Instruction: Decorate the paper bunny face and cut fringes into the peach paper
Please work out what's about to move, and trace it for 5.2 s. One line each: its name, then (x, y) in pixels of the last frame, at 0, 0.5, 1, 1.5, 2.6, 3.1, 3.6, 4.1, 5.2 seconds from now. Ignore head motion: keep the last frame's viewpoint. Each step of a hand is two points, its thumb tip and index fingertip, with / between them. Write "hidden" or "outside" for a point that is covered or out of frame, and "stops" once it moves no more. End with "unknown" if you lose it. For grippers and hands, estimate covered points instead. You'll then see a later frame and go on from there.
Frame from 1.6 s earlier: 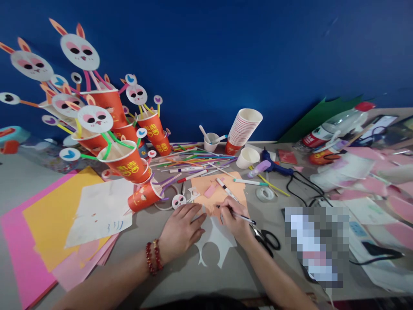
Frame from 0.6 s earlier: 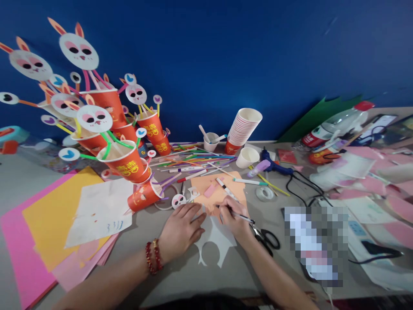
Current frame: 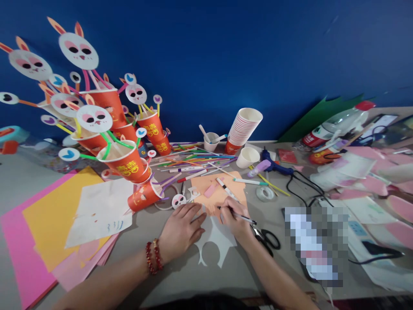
black pen: (238, 214) (239, 216) (240, 216) (240, 216) (239, 217) (239, 217) (238, 216) (240, 214) (267, 220)
left hand: (202, 228)/(207, 216) (203, 228)/(208, 216) (202, 227)/(207, 216) (203, 228)/(207, 216) (203, 229)/(207, 216) (203, 228)/(207, 216) (202, 228)/(207, 216) (202, 229)/(207, 217) (189, 191)/(187, 190)
right hand: (225, 206)/(228, 215) (226, 207)/(229, 216) (226, 208)/(230, 217) (226, 209)/(230, 219) (225, 211)/(230, 220) (225, 211)/(230, 221) (224, 211)/(230, 221) (226, 203)/(225, 205) (253, 208)/(248, 212)

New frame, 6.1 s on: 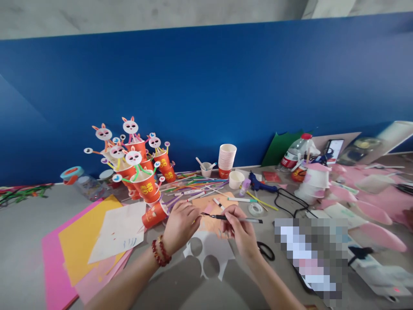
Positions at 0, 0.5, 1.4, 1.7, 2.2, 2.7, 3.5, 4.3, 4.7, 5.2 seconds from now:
black pen: (237, 219) (227, 221) (210, 208) (201, 197) (198, 200) stops
black pen cap: (204, 214) (205, 226) (203, 212) (191, 202) (190, 205) stops
left hand: (200, 215)/(203, 215) (202, 229)/(205, 228) (196, 216)/(197, 218) (186, 203)/(188, 204) (187, 209)/(190, 204) (167, 218)/(165, 200) (157, 211)/(152, 207) (160, 201)/(150, 194) (160, 196)/(150, 190) (152, 200)/(143, 194)
right hand: (226, 211)/(224, 220) (216, 213)/(210, 221) (226, 210)/(210, 209) (236, 219)/(230, 222) (239, 231)/(237, 235) (235, 229)/(235, 233) (234, 232)/(233, 236) stops

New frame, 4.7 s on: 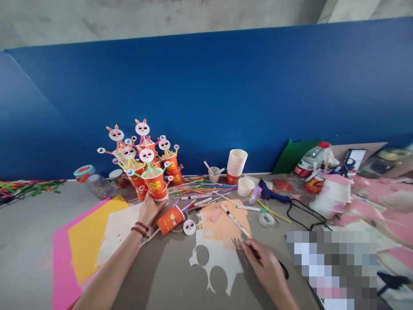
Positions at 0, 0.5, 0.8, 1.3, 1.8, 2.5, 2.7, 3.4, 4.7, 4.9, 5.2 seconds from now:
white marker with red end: (203, 200) (203, 200) (203, 200) (203, 200) (203, 200) (203, 200) (203, 200) (201, 200) (245, 285) (321, 262) (241, 236)
red marker cap: hidden hidden hidden hidden hidden hidden hidden hidden (217, 293) (200, 297) hidden
left hand: (167, 199)/(158, 192) (159, 203)/(150, 196) (174, 232)/(177, 225) (206, 264)/(211, 243) (209, 270)/(212, 245) (210, 271)/(212, 245) (210, 270)/(211, 245) (209, 270)/(211, 246) (224, 292)/(214, 307) (207, 280)/(198, 308) (207, 251)/(211, 252)
right hand: (244, 243)/(243, 249) (244, 244)/(243, 250) (243, 244)/(243, 251) (261, 235)/(259, 239) (247, 211)/(242, 210) (241, 208)/(238, 208) (227, 207)/(225, 209) (209, 198)/(205, 197) (225, 271)/(236, 290) (286, 244)/(293, 261) (228, 230)/(230, 233)

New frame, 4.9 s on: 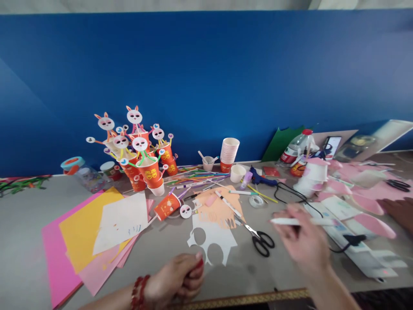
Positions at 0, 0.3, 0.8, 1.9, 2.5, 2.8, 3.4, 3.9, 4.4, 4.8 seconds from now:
white marker with red end: (302, 222) (235, 213) (227, 210) stops
left hand: (205, 250)/(198, 274) (204, 230)/(207, 230) (202, 223)/(207, 221) (200, 227)/(210, 220) stops
right hand: (274, 211)/(280, 226) (222, 208)/(224, 212) (218, 210)/(220, 213) stops

